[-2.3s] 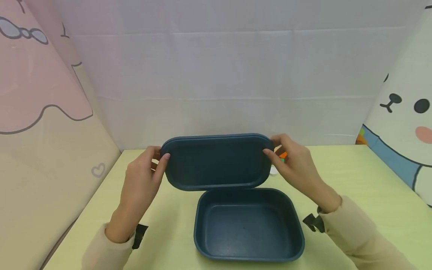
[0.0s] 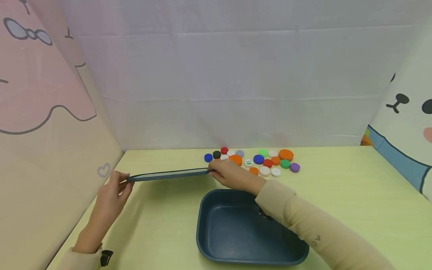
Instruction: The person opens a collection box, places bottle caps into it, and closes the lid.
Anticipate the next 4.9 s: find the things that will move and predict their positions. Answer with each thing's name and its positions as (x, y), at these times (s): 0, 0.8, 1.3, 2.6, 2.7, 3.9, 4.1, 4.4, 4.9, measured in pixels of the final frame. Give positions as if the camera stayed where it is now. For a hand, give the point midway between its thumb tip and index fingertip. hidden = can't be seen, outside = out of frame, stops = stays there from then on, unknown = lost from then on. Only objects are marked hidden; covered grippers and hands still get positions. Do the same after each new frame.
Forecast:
left hand: (128, 181) (128, 194) (129, 198) (139, 188) (144, 185) (204, 187) (209, 191) (212, 198) (209, 200)
right hand: (208, 174) (203, 186) (200, 187) (212, 178) (217, 176) (267, 153) (276, 152) (286, 156) (293, 162)

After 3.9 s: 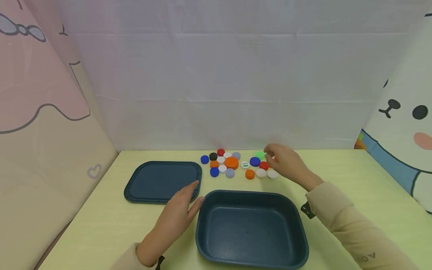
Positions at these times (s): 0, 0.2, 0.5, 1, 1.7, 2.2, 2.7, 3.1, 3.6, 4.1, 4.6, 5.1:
purple bottle cap: (291, 170) (291, 170) (291, 170) (291, 170) (290, 170) (290, 170) (293, 170) (296, 171) (287, 177) (272, 198) (262, 218) (259, 221)
left hand: (201, 190) (205, 194) (209, 201) (205, 203) (205, 207) stops
right hand: (264, 156) (272, 155) (282, 159) (289, 164) (291, 171) (291, 171) (294, 170) (297, 173) (288, 181) (271, 200) (260, 221) (258, 225)

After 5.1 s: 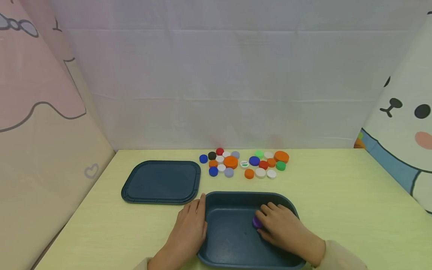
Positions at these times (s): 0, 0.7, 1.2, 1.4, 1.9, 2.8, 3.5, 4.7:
white bottle cap: (271, 174) (271, 174) (271, 174) (271, 174) (271, 174) (272, 174) (273, 173) (274, 184)
right hand: (257, 226) (258, 220) (265, 197) (269, 187) (272, 176) (272, 175) (273, 174) (275, 186)

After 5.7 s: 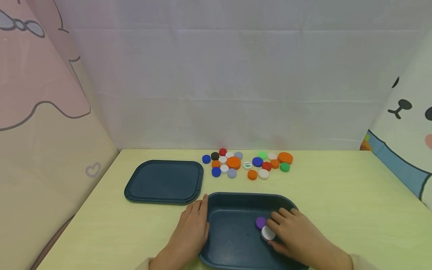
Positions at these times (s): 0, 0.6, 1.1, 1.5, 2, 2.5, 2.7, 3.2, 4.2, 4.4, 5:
right hand: (268, 236) (268, 242) (268, 236) (271, 218) (272, 192) (273, 177) (272, 175) (265, 174) (264, 176) (264, 176) (272, 176)

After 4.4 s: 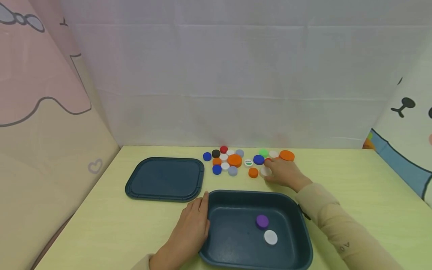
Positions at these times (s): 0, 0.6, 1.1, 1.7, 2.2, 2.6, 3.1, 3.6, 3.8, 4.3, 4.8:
off-white bottle cap: (265, 171) (273, 172) (273, 179) (265, 208) (256, 231) (254, 235) stops
right hand: (266, 173) (273, 174) (275, 182) (266, 211) (257, 234) (254, 237) (255, 239) (256, 240) (256, 237) (256, 217) (259, 192)

